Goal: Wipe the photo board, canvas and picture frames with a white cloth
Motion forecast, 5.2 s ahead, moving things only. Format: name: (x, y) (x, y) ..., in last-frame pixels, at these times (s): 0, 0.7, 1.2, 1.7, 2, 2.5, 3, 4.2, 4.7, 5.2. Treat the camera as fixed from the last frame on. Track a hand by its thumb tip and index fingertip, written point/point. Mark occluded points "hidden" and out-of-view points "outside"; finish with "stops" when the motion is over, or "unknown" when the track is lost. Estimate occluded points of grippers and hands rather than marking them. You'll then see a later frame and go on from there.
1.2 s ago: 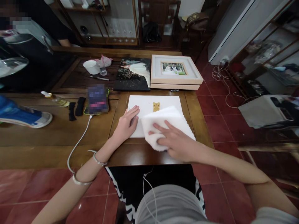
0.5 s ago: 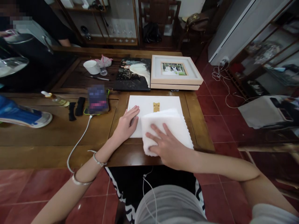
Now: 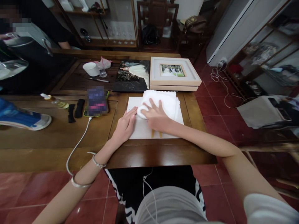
white cloth: (160, 106) (161, 108) (148, 99) (184, 125) (183, 122) (179, 110) (180, 114) (176, 102) (184, 130) (175, 105)
right hand: (151, 118)/(142, 113) (158, 120)/(149, 116) (143, 106)/(138, 106) (185, 132)/(175, 132) (191, 138)/(180, 141) (181, 125)/(171, 125) (185, 129)/(176, 130) (176, 113)/(168, 113) (198, 151)/(188, 156) (173, 117)/(165, 116)

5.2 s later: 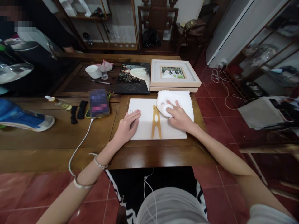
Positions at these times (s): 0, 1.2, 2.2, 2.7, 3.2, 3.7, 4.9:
white cloth: (175, 106) (166, 126) (164, 133) (164, 105) (164, 136) (158, 106) (153, 99)
left hand: (139, 120)/(143, 116) (139, 120)/(144, 115) (139, 120)/(143, 115) (139, 120)/(144, 115) (139, 120)/(144, 116) (135, 117)/(139, 107) (141, 121)/(144, 114)
right hand: (173, 118)/(165, 117) (168, 146)/(157, 148) (167, 153)/(157, 156) (163, 118)/(155, 118) (162, 159)/(150, 158) (150, 119)/(141, 114) (150, 109)/(146, 110)

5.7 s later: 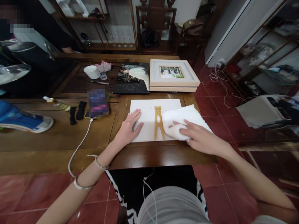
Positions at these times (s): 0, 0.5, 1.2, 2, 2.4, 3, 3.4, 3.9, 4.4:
white cloth: (185, 122) (179, 107) (177, 102) (184, 126) (177, 102) (187, 129) (177, 96) (186, 133) (177, 102)
right hand: (192, 139)/(183, 141) (181, 122)/(174, 124) (177, 115)/(174, 115) (194, 145)/(188, 147) (175, 113)/(169, 113) (201, 147)/(193, 150) (181, 111)/(172, 113) (192, 154)/(179, 156) (180, 114)/(173, 115)

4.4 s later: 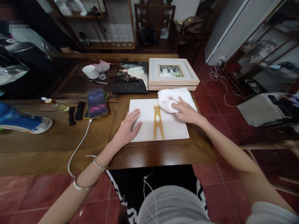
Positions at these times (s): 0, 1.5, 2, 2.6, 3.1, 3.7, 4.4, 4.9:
white cloth: (177, 101) (162, 133) (160, 105) (163, 112) (156, 135) (151, 101) (180, 113) (178, 110)
left hand: (141, 122)/(143, 113) (139, 125)/(143, 113) (140, 122)/(143, 113) (140, 121)/(143, 112) (132, 120)/(139, 105) (141, 122)/(146, 114) stops
right hand: (180, 114)/(172, 114) (164, 157)/(155, 157) (154, 121)/(146, 117) (154, 127)/(149, 124) (148, 160)/(141, 158) (141, 109)/(141, 110) (177, 128)/(176, 132) (172, 120)/(171, 122)

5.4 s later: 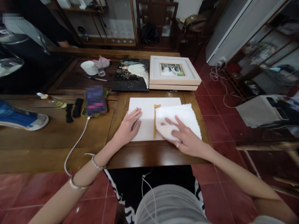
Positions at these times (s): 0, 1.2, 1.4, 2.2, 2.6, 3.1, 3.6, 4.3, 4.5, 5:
white cloth: (178, 123) (169, 129) (169, 112) (165, 109) (143, 99) (178, 104) (182, 126) (155, 130) (181, 125) (189, 120)
left hand: (141, 121)/(145, 114) (141, 121)/(145, 113) (142, 121)/(145, 113) (142, 121)/(146, 114) (141, 121)/(147, 114) (140, 121)/(145, 114) (141, 121)/(145, 115) (129, 113)/(132, 105) (134, 116)/(131, 105) (131, 113)/(129, 105)
right hand: (172, 139)/(173, 144) (162, 145)/(158, 145) (157, 119)/(155, 117) (156, 120)/(156, 123) (129, 105)/(136, 108) (172, 114)/(177, 117) (182, 142)/(186, 146) (155, 153)/(153, 154) (180, 143)/(185, 149) (182, 131)/(188, 136)

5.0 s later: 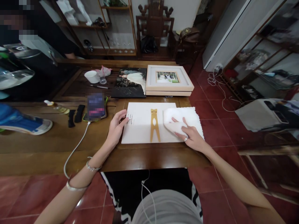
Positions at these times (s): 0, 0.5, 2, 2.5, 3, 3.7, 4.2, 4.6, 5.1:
white cloth: (183, 123) (185, 123) (190, 131) (203, 106) (176, 130) stops
white photo board with couple portrait: (153, 122) (152, 131) (155, 131) (134, 131) (111, 85) (122, 79) (123, 78) stops
dark wedding photo canvas: (130, 83) (130, 83) (130, 83) (130, 83) hidden hidden (121, 91) (122, 90) (117, 112)
left hand: (128, 118)/(127, 111) (126, 132)/(132, 125) (140, 153)/(142, 145) (119, 159)/(120, 145) (104, 100)/(101, 92) (116, 90)/(122, 90) (126, 90)/(125, 89) (122, 92)/(120, 88) (112, 131)/(109, 126)
right hand: (177, 134)/(183, 139) (177, 135)/(181, 142) (181, 113)/(172, 114) (198, 114)/(207, 109) (154, 124)/(152, 119) (128, 87)/(115, 81) (134, 84)/(118, 79) (133, 80)/(117, 76) (134, 82)/(116, 77)

